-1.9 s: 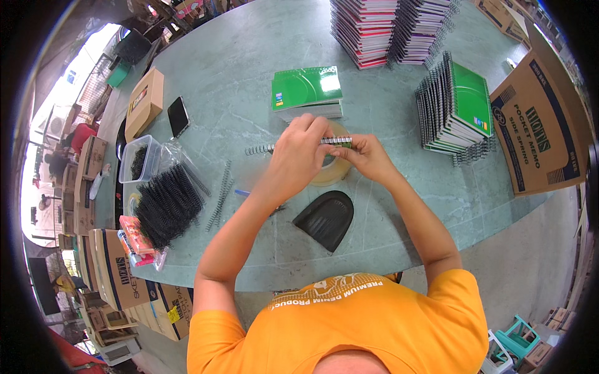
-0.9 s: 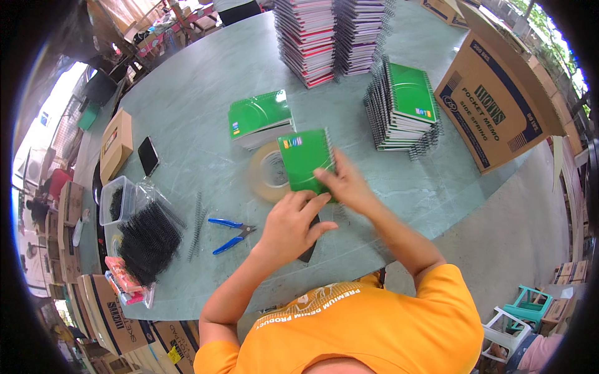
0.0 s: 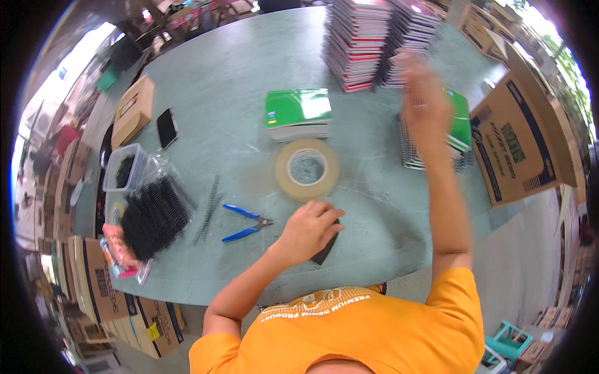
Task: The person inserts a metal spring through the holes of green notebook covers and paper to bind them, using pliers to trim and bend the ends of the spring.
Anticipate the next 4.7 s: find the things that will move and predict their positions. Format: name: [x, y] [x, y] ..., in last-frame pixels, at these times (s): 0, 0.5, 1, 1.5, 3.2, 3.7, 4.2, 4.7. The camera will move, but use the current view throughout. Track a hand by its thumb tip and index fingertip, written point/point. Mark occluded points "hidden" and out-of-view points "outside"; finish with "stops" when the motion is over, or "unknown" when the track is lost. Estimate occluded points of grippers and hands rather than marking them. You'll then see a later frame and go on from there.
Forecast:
green pocket notebook: [298, 107] [287, 129] [305, 165] [295, 168] [312, 163] [311, 165] [304, 164] [299, 167]
black rubber pad: [324, 243] [324, 243] [324, 243] [324, 243] [324, 243] [318, 234] [273, 196] [300, 238]
black metal spiral spring: [208, 209] [208, 209] [208, 209] [211, 193] [260, 169] [247, 168] [272, 160] [242, 178]
left hand: [336, 229]/[338, 214] [279, 181]/[271, 165] [298, 175]/[293, 163] [217, 195]/[213, 193] [267, 174]/[261, 165] [305, 225]/[304, 206] [261, 185]/[264, 168] [302, 225]/[299, 209]
right hand: [390, 89]/[390, 64] [298, 143]/[294, 127] [314, 173]/[314, 155] [295, 171]/[293, 164] [281, 165]/[281, 158] [281, 163]/[279, 154] [305, 160]/[302, 154] [290, 165]/[291, 161]

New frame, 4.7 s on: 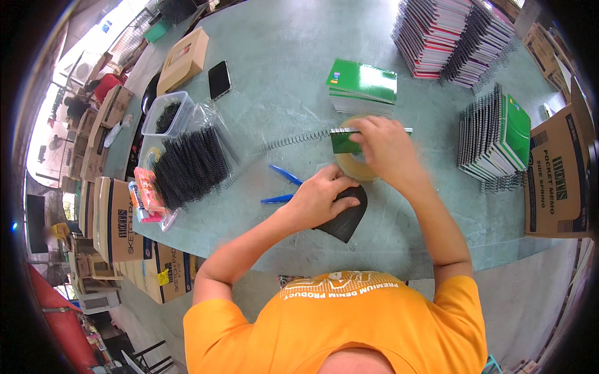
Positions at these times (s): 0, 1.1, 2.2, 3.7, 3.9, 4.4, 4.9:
green pocket notebook: [360, 141] [371, 143] [356, 139] [369, 141] [374, 142] [376, 142] [386, 147]
blue-handled pliers: [287, 188] [287, 188] [301, 178] [282, 172] stops
black rubber pad: [344, 214] [340, 190] [340, 217] [351, 217] [338, 160] [350, 163] [367, 161]
black metal spiral spring: [301, 139] [298, 138] [308, 125] [318, 127] [329, 128] [339, 131] [317, 118]
left hand: [350, 201]/[351, 184] [335, 179]/[349, 162] [282, 191]/[291, 171] [348, 199]/[342, 178] [337, 153]/[336, 130] [336, 144]/[343, 124] [354, 144]/[361, 127]
right hand: [352, 137]/[354, 133] [379, 140]/[379, 134] [351, 134]/[358, 129] [382, 148]/[381, 136] [379, 146]/[376, 132] [373, 151]/[368, 134] [373, 154]/[366, 136]

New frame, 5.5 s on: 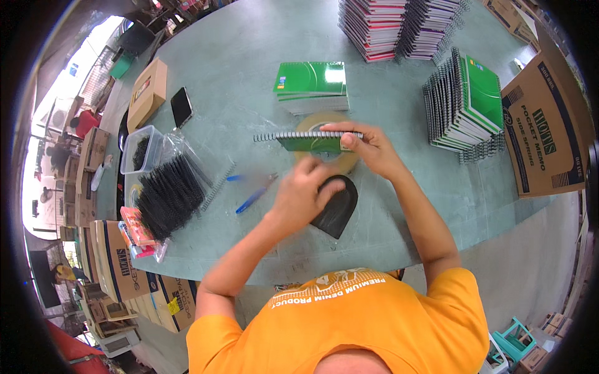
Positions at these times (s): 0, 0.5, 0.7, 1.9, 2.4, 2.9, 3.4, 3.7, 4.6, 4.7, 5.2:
green pocket notebook: [318, 142] [305, 140] [304, 141] [493, 90] [485, 92] stops
green pocket notebook: [310, 78] [310, 78] [310, 78] [310, 78] [310, 78] [313, 78] [330, 137] [325, 137] [319, 130] stops
black metal spiral spring: [307, 136] [295, 134] [294, 134] [471, 77] hidden hidden hidden hidden hidden hidden hidden
black metal spiral spring: [218, 185] [218, 185] [218, 185] [218, 185] [218, 185] [218, 185] [218, 185] [218, 185] [214, 162] [243, 151] [263, 140]
left hand: [332, 188]/[335, 173] [357, 146]/[358, 133] [356, 147]/[362, 137] [330, 168]/[332, 150] [334, 188]/[335, 174] [308, 191]/[304, 174] [326, 149]/[322, 135] [323, 146]/[319, 137] [231, 165]/[230, 155] [260, 147]/[259, 137] [279, 131]/[277, 132]
right hand: [338, 144]/[325, 131] [346, 147]/[340, 146] [348, 146]/[343, 144] [460, 104]/[472, 87] [385, 74]/[386, 57] [324, 108]/[311, 92] [339, 144]/[341, 132] [330, 128]/[331, 113] [305, 132]/[295, 125] stops

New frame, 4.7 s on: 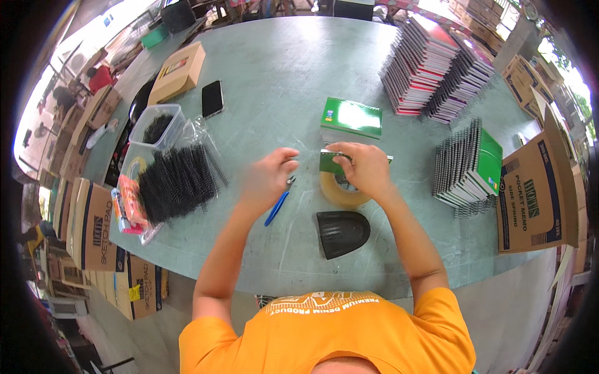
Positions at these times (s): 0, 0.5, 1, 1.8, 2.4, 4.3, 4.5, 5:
blue-handled pliers: [280, 199] [280, 199] [280, 199] [280, 199] [280, 199] [309, 158] [309, 164] [319, 162]
black metal spiral spring: [285, 161] [309, 157] [310, 154] [316, 151] [316, 155] [322, 154] [322, 155] [328, 157]
left hand: [290, 162]/[291, 154] [313, 153]/[309, 154] [306, 160]/[303, 153] [312, 159]/[309, 153] [310, 167]/[302, 167] [296, 176]/[293, 159] stops
right hand: [337, 160]/[329, 151] [336, 160]/[327, 152] [321, 158]/[324, 150] [320, 155]/[323, 148] [325, 164]/[328, 153] [329, 159]/[332, 152] [332, 161]/[336, 155] [329, 167]/[334, 162]

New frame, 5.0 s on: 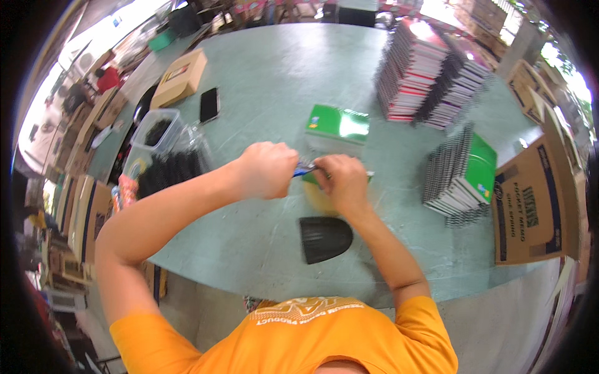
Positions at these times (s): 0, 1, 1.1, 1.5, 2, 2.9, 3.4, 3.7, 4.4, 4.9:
green pocket notebook: [335, 178] [340, 180] [338, 178] [342, 182] [352, 185] [340, 181] [348, 182] [318, 176] [345, 165] [477, 145]
blue-handled pliers: [301, 169] [259, 212] stops
black rubber pad: [326, 238] [303, 173] [305, 182] [311, 184] [330, 191] [324, 240] stops
black metal spiral spring: [306, 164] [277, 154] [274, 153] [280, 155] [287, 156] [340, 175] [330, 174] [318, 169] [349, 162] [457, 134]
left hand: [282, 182]/[280, 169] [299, 188]/[293, 164] [289, 175]/[282, 152] [298, 177]/[304, 157] [319, 181]/[331, 163] [336, 178]/[334, 166] [353, 183]/[352, 170] [368, 191]/[369, 182] [330, 186]/[336, 171] [360, 219]/[366, 201]
right hand: [313, 174]/[318, 169] [339, 183]/[338, 170] [340, 182]/[339, 170] [342, 183]/[340, 172] [342, 191]/[338, 175] [353, 184]/[348, 169] [359, 192]/[357, 184] [361, 192]/[361, 185] [376, 182]/[381, 168] [488, 139]/[498, 127]

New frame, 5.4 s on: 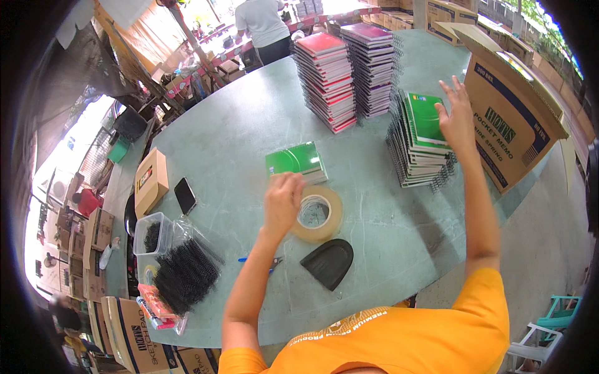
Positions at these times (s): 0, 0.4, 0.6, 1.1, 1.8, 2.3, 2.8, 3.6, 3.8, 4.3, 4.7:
green pocket notebook: [294, 160] [294, 164] [289, 164] [294, 163] [302, 184] [302, 197] [302, 205] [300, 202] [305, 207] [307, 204] [308, 201]
black metal spiral spring: hidden hidden hidden hidden hidden hidden [200, 246] [202, 237] [292, 270] [291, 236] [283, 210]
left hand: [302, 191]/[299, 179] [286, 189]/[287, 175] [279, 184]/[280, 176] [278, 168]/[278, 162] [278, 204]/[279, 199] [215, 242]/[207, 247] [206, 246]/[201, 248] [209, 233]/[196, 217] [291, 237]/[275, 207] [292, 230]/[274, 208] [292, 216]/[282, 206]
right hand: [438, 107]/[439, 85] [346, 179]/[340, 166] [335, 192]/[329, 180] [338, 163]/[338, 136] [307, 186]/[305, 182] [316, 205]/[312, 196] [297, 208]/[301, 203] [291, 205]/[294, 196] [293, 206]/[294, 197] [296, 214]/[292, 200] [304, 212]/[303, 201]

